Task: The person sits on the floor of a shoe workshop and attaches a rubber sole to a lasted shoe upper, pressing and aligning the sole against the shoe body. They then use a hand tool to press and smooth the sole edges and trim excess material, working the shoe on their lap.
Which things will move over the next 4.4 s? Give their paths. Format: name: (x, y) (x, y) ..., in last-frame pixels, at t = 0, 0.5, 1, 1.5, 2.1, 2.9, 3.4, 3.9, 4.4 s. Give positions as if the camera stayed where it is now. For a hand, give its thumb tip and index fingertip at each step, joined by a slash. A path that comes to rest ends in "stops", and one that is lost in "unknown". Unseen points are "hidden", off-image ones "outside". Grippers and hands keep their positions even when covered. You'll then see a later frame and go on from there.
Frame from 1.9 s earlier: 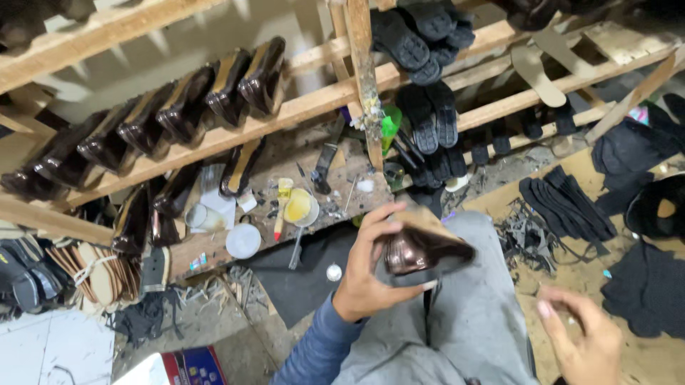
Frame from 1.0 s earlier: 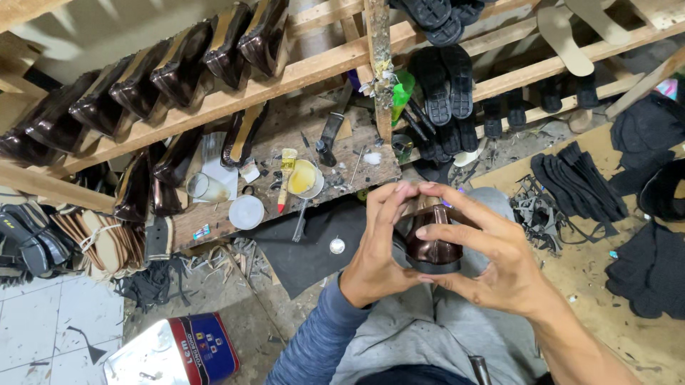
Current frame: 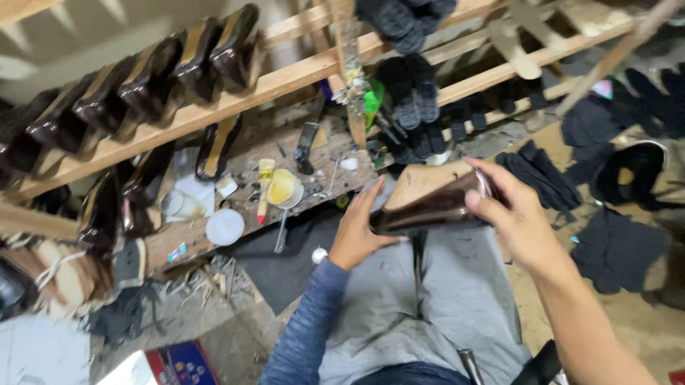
glossy brown shoe with black sole on a wooden last: (437, 201) (446, 157) (442, 174) (431, 252) (426, 296) (422, 280) (438, 263) (427, 227) (425, 232)
left hand: (406, 240)/(385, 174) (408, 186)/(405, 145) (407, 208)/(402, 164) (383, 216)/(398, 187) (428, 232)/(433, 228) (414, 218)/(426, 222) (435, 225)/(433, 204) (441, 256)/(424, 186) (446, 269)/(424, 192)
right hand: (469, 198)/(465, 164) (481, 126)/(465, 134) (478, 139)/(466, 151) (451, 162)/(423, 168) (441, 199)/(414, 209) (428, 193)/(406, 208) (431, 294)/(426, 243) (400, 247)/(431, 187) (403, 250)/(426, 195)

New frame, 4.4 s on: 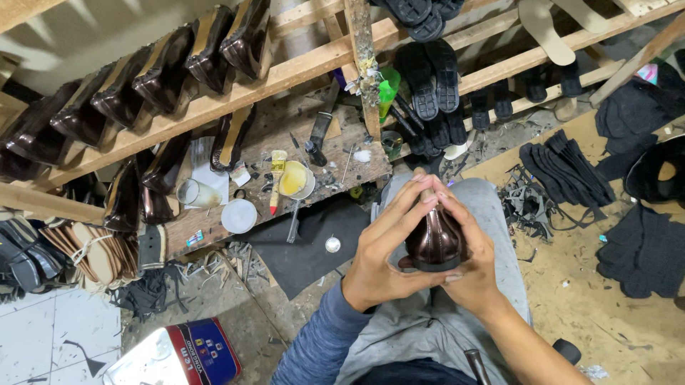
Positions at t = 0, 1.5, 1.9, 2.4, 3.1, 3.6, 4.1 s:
glossy brown shoe with black sole on a wooden last: (435, 234) (430, 204) (425, 204) (414, 209) (412, 216) (438, 212) (450, 215)
left hand: (455, 275)/(434, 194) (349, 211)/(332, 177) (344, 207)/(344, 177) (363, 195)/(397, 175) (367, 199)/(401, 182) (377, 208)/(358, 173) (406, 215)/(373, 171)
right hand: (413, 251)/(438, 195) (540, 216)/(484, 193) (534, 214)/(473, 195) (429, 279)/(454, 190) (419, 268)/(444, 193) (486, 244)/(474, 214) (503, 263)/(476, 228)

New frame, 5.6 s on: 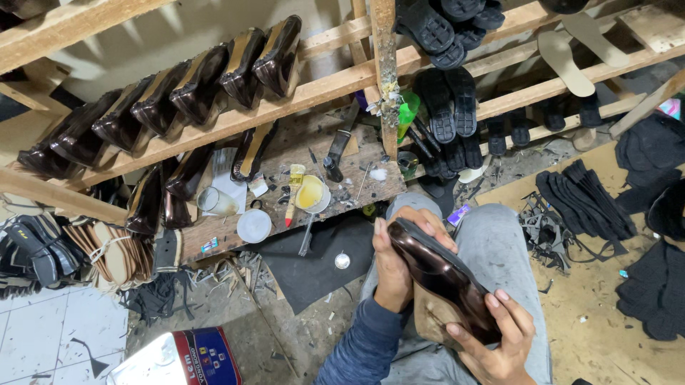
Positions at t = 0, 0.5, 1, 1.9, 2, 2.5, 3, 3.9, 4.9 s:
glossy brown shoe with black sole on a wooden last: (443, 286) (433, 282) (433, 283) (445, 304) (444, 315) (440, 321) (445, 303) (452, 293) (423, 313)
left hand: (373, 220)/(426, 233) (360, 208)/(408, 223) (381, 216)/(402, 195) (446, 249)/(461, 258) (452, 253)/(464, 262) (446, 256)/(463, 268) (449, 241)/(461, 254) (465, 239)/(477, 249) (423, 241)/(441, 240)
right hand: (458, 336)/(451, 325) (456, 339)/(445, 321) (448, 334)/(448, 325) (481, 310)/(487, 306) (494, 306)/(503, 292) (480, 299)/(484, 293) (480, 264)/(472, 252) (485, 260)/(492, 261) (471, 243)/(469, 254)

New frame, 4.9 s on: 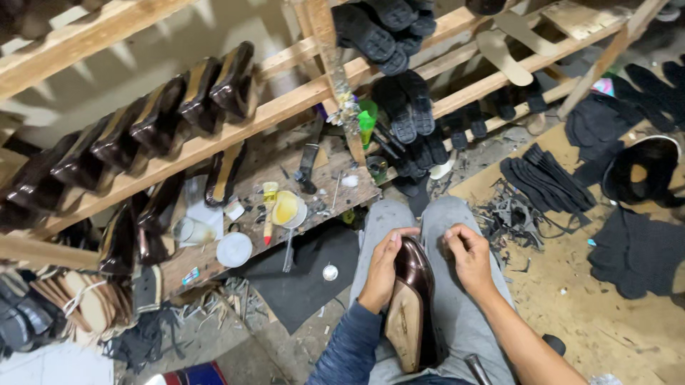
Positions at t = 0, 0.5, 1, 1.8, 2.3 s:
glossy brown shoe with black sole on a wooden last: (409, 305) (401, 292) (408, 291) (414, 303) (408, 229)
left hand: (398, 235)/(416, 232) (391, 244)/(385, 235) (396, 243)/(398, 235) (415, 259)/(411, 239) (431, 250)/(406, 187)
right hand: (445, 232)/(445, 243) (410, 329)/(417, 266) (410, 335)/(427, 272) (406, 319)/(421, 275) (426, 261)/(430, 220)

